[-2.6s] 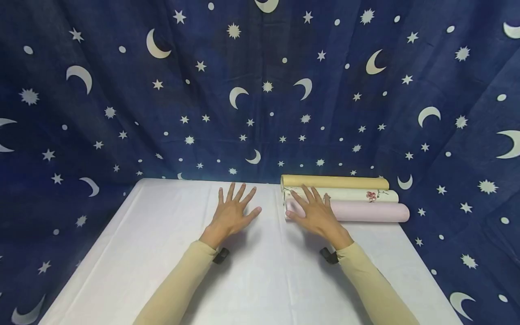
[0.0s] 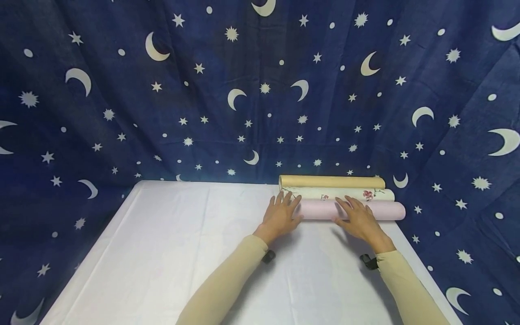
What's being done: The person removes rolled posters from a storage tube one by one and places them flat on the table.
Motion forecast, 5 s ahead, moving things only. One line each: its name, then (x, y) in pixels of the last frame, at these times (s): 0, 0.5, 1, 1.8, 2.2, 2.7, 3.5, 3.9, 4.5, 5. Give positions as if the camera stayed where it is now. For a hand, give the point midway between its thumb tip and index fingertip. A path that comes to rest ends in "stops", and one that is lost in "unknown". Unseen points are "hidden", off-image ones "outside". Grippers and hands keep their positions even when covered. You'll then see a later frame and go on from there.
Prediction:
pink storage tube: (344, 210) (344, 210) (345, 210) (345, 213) (345, 215) (342, 215) (332, 212) (322, 213) (308, 222) (299, 230)
left hand: (303, 206) (311, 207) (313, 211) (311, 210) (309, 211) (305, 210) (292, 209) (281, 211) (262, 223) (256, 230)
right hand: (338, 209) (343, 210) (344, 212) (346, 213) (344, 215) (340, 215) (328, 212) (319, 214) (301, 223) (295, 231)

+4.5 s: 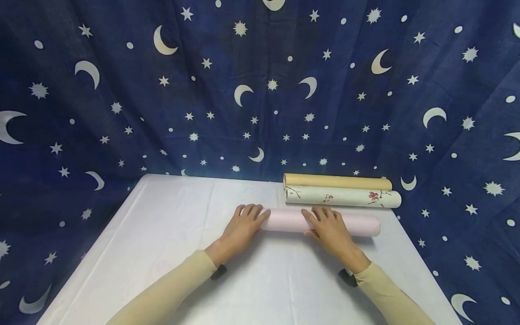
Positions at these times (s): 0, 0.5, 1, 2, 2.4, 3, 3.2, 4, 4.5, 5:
pink storage tube: (312, 222) (303, 229) (298, 231) stops
left hand: (266, 221) (260, 228) (256, 231) (225, 213) (222, 221) (229, 230) (229, 230) (232, 227) (229, 226) (227, 226)
right hand: (305, 223) (299, 230) (295, 231) (281, 226) (267, 227) (260, 231) (259, 230) (263, 228) (269, 230) (269, 230)

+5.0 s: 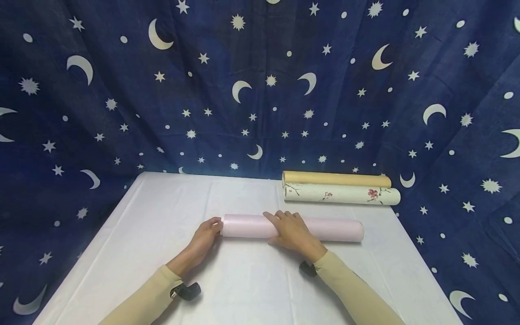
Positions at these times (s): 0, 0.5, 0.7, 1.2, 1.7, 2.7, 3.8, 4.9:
pink storage tube: (293, 228) (296, 230) (298, 230) (299, 228) (304, 229) (312, 226) (324, 227) (334, 228)
left hand: (225, 224) (227, 225) (223, 225) (225, 223) (220, 222) (212, 220) (205, 218) (193, 216)
right hand: (268, 228) (272, 230) (272, 229) (273, 227) (279, 229) (286, 227) (298, 226) (308, 226)

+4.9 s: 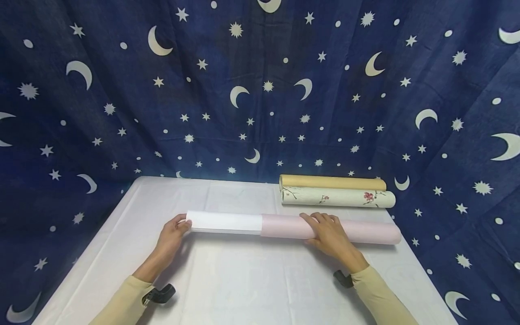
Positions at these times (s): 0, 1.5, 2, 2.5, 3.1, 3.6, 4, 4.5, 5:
pink storage tube: (331, 230) (348, 230) (355, 228) (349, 220) (345, 215) stops
white-backed poster with two photos: (224, 223) (219, 215) (210, 205) (213, 202) (216, 204) (219, 205) (222, 208) (239, 214) (255, 216)
left hand: (191, 220) (165, 216) (157, 212) (158, 208) (163, 208) (165, 209) (169, 210) (185, 209) (204, 209)
right hand: (305, 229) (324, 227) (331, 226) (328, 218) (323, 213) (323, 213) (326, 211) (325, 210) (300, 218)

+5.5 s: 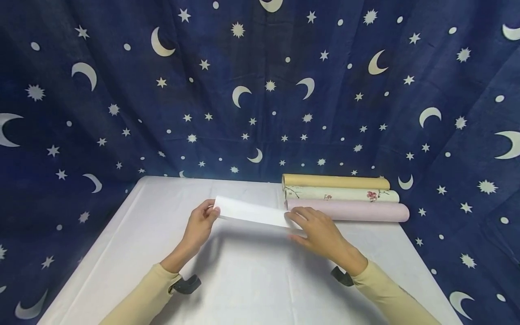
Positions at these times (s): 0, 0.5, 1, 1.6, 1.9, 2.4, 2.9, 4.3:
white-backed poster with two photos: (264, 217) (266, 217) (270, 234) (267, 221) (264, 218) (261, 222) (254, 231) (257, 223)
left hand: (220, 206) (223, 206) (220, 206) (224, 204) (233, 212) (227, 200) (252, 199) (247, 193)
right hand: (289, 227) (293, 222) (299, 222) (297, 218) (295, 217) (293, 217) (285, 221) (309, 199)

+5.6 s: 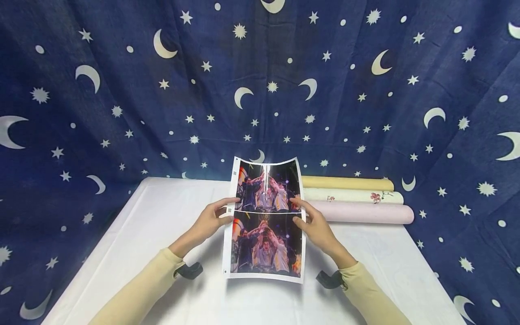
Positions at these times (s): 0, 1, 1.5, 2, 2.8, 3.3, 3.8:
white-backed poster with two photos: (265, 213) (257, 215) (236, 213) (217, 211) (184, 210) (174, 208) (164, 211)
left hand: (237, 209) (219, 205) (202, 207) (185, 205) (155, 206) (142, 207) (137, 200)
right hand: (294, 210) (293, 211) (273, 210) (255, 208) (222, 210) (211, 211) (212, 211)

